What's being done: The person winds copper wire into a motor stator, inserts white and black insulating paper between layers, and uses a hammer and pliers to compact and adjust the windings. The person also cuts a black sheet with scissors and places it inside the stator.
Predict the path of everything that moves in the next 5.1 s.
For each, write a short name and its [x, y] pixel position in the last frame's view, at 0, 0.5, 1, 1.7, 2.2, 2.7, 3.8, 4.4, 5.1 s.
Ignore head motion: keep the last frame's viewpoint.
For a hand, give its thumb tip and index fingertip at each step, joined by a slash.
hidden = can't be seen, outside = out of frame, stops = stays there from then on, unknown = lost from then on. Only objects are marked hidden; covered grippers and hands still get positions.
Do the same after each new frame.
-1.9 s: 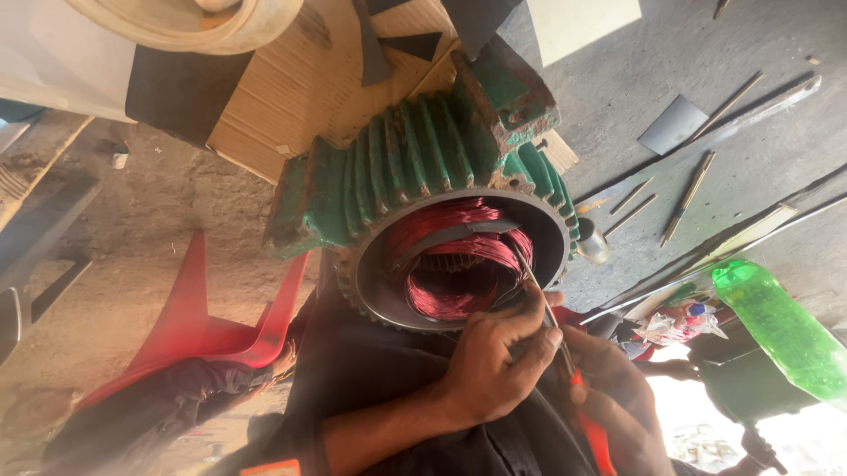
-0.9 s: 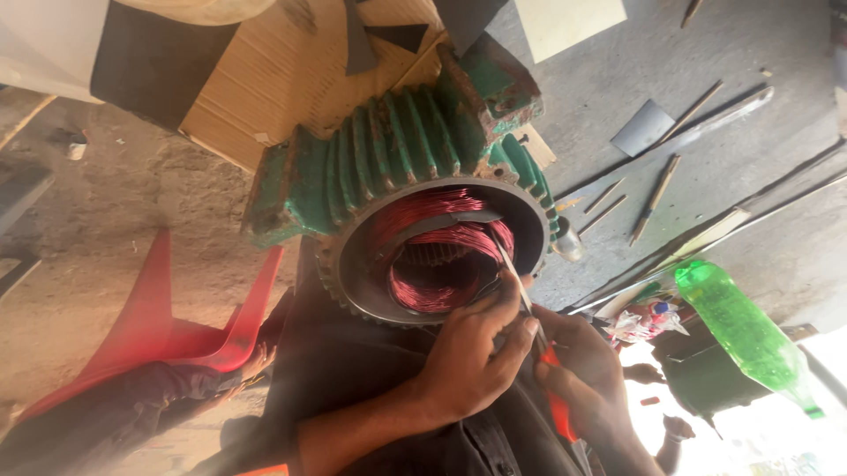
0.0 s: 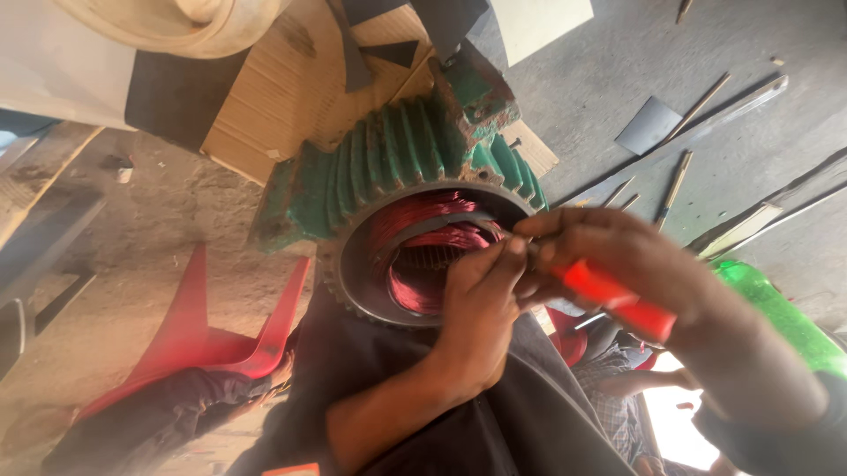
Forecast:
orange-handled scissors: [572, 271] [570, 300] [638, 253] [607, 222] [586, 201] stops
cream-white insulating paper sheet: [540, 24] [540, 24] [540, 24] outside [559, 263] [471, 415] [487, 288] [488, 289] [489, 256]
left hand: [512, 245]/[541, 269] [531, 262]/[561, 279] [505, 318]/[504, 313] [340, 328]/[333, 293] [427, 315]/[419, 231] [471, 321]/[492, 312] [460, 208]/[467, 183] [405, 178]/[429, 170] [429, 206]/[434, 189]
right hand: [546, 251]/[512, 239] [562, 279]/[530, 265] [622, 262]/[642, 230] outside [566, 287]/[573, 264] [475, 327]/[485, 300] [492, 229]/[500, 207] [510, 239]/[493, 215] [503, 214]/[506, 178]

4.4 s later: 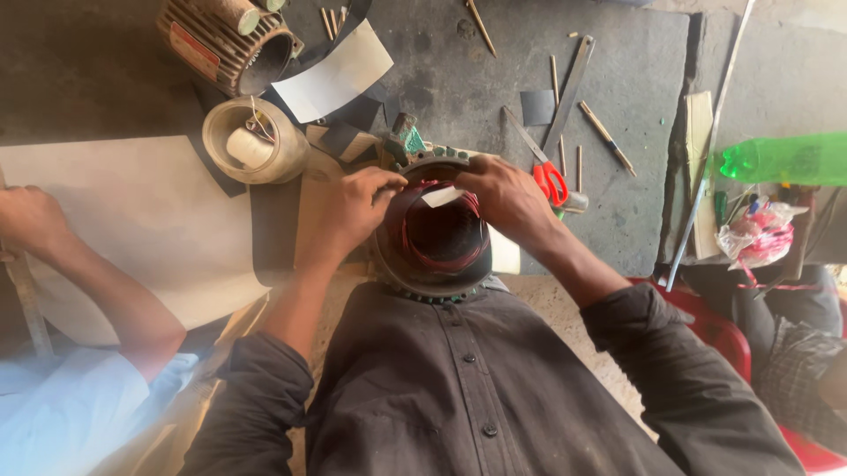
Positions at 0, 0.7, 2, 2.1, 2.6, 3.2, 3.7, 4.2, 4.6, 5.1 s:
cream-white insulating paper sheet: [463, 205] [462, 200] [451, 193] [448, 199] [448, 193] [439, 192] [439, 189] [437, 186] [442, 193] [445, 191]
left hand: [395, 193]/[404, 181] [420, 205]/[418, 196] [421, 202]/[419, 203] [413, 205]/[416, 206] [424, 180]/[422, 185] [406, 178]/[413, 173] [417, 170]/[420, 165] [396, 192]/[378, 193] [410, 205]/[394, 196] [432, 165]/[440, 168]
right hand: [473, 188]/[454, 183] [466, 186]/[456, 169] [474, 205]/[488, 209] [473, 203]/[483, 206] [468, 203]/[466, 199] [450, 191]/[445, 194] [445, 179]/[440, 177] [457, 191]/[453, 193] [468, 194]/[466, 194] [460, 179]/[455, 182]

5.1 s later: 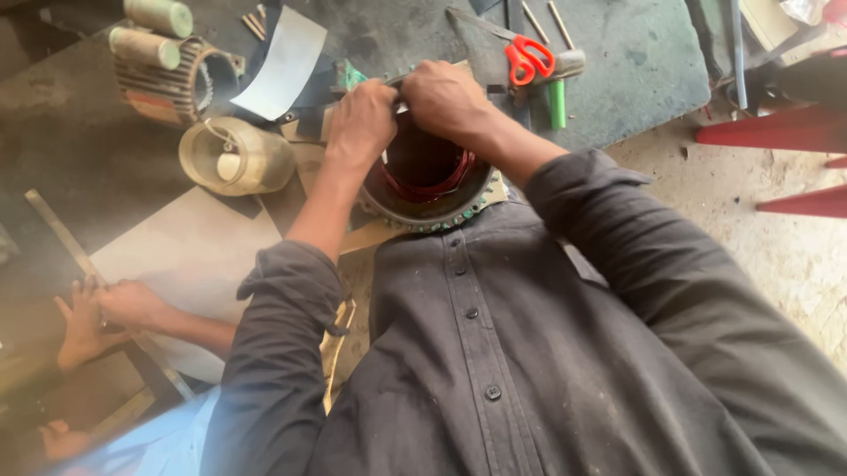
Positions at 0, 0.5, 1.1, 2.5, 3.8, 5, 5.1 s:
orange-handled scissors: [519, 50] [519, 50] [519, 50] [519, 50] [519, 50] outside outside
cream-white insulating paper sheet: [400, 108] [423, 103] [404, 105] [390, 111] stops
curved white paper strip: [283, 65] [283, 65] [283, 65] [256, 25] [257, 61] stops
left hand: [387, 95]/[397, 94] [410, 74]/[411, 87] [389, 117]/[391, 125] [244, 15]/[251, 34] [322, 195]/[316, 186] [446, 162]/[438, 154] [449, 162]/[442, 155]
right hand: [417, 93]/[416, 100] [455, 94]/[455, 98] [461, 109]/[458, 110] [552, 113]/[554, 99] [542, 106]/[547, 96] outside outside

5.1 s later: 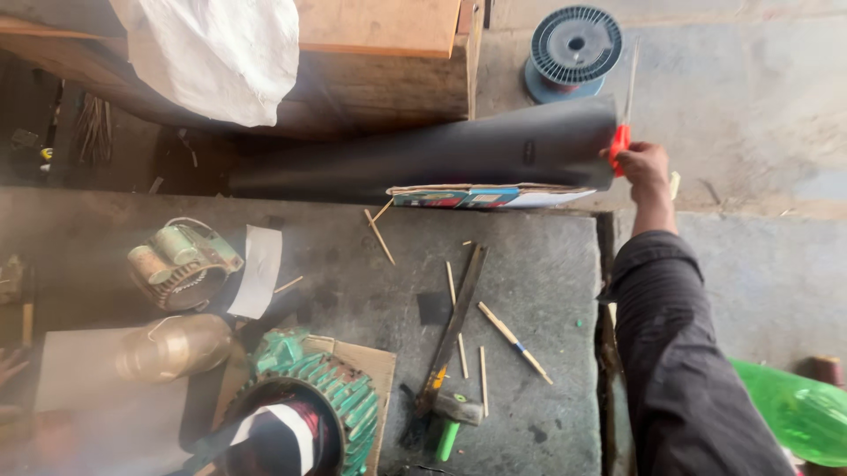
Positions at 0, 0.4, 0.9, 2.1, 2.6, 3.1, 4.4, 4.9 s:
orange-handled scissors: [622, 132] [569, 174] [464, 447] outside outside outside outside outside
large roll of black paper: [443, 152] [418, 178] [369, 324] [350, 388] [375, 353] [422, 377] [436, 378] [434, 379]
left hand: [327, 450]/[325, 441] [350, 431]/[348, 420] [301, 394]/[296, 370] [359, 434]/[362, 407] [390, 463]/[391, 463] outside outside outside
right hand: [587, 138]/[602, 138] [545, 201]/[560, 195] [453, 439]/[474, 437] outside outside outside outside outside

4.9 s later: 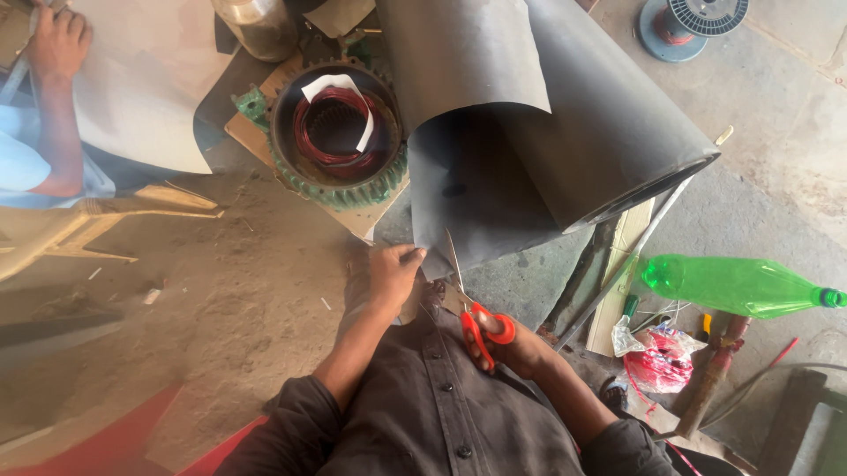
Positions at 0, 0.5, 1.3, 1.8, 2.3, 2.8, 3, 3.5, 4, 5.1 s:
orange-handled scissors: [471, 312] [479, 320] [480, 318] [475, 314] [476, 317] [476, 316] [473, 314] [469, 289] [465, 275] [461, 252]
left hand: [423, 249]/[418, 247] [426, 248]/[422, 245] [425, 250]/[412, 237] [424, 252]/[420, 245] [425, 256]/[423, 244] [429, 259]/[423, 233] [426, 263]/[421, 238] [425, 261]/[419, 233] [410, 210]/[405, 181] [409, 227]/[399, 192]
right hand: [485, 309]/[473, 339] [493, 315]/[482, 346] [494, 316]/[484, 347] [489, 311]/[482, 341] [487, 315]/[480, 342] [486, 315]/[480, 342] [482, 315]/[480, 341] [475, 286]/[477, 316] [470, 263]/[469, 299] [463, 228]/[452, 272]

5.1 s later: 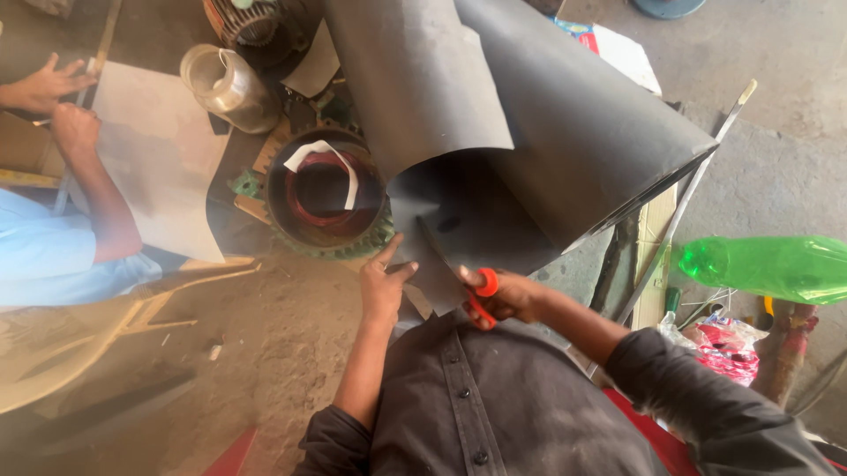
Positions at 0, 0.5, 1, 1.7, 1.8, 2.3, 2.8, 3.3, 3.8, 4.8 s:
orange-handled scissors: [468, 284] [468, 293] [461, 281] [473, 282] [474, 279] [467, 264] [454, 250] [463, 285] [442, 354] [328, 306]
large roll of black paper: [503, 126] [506, 131] [503, 135] [490, 138] [492, 141] [488, 137] [491, 135] [492, 123] [480, 98] [429, 42]
left hand: [415, 265]/[400, 232] [416, 268]/[401, 236] [416, 269]/[406, 236] [406, 247]/[399, 224] [406, 245]/[397, 221] [406, 242]/[394, 216] [405, 241]/[393, 216] [402, 189]/[377, 172] [413, 164]/[396, 157] [408, 82]/[386, 20]
right hand: [464, 262]/[465, 304] [459, 271]/[451, 294] [452, 267]/[447, 293] [463, 259]/[437, 282] [459, 253]/[438, 284] [451, 236]/[423, 263] [443, 229]/[429, 261] [461, 283]/[457, 308] [438, 361]/[418, 388] [306, 298]/[303, 326]

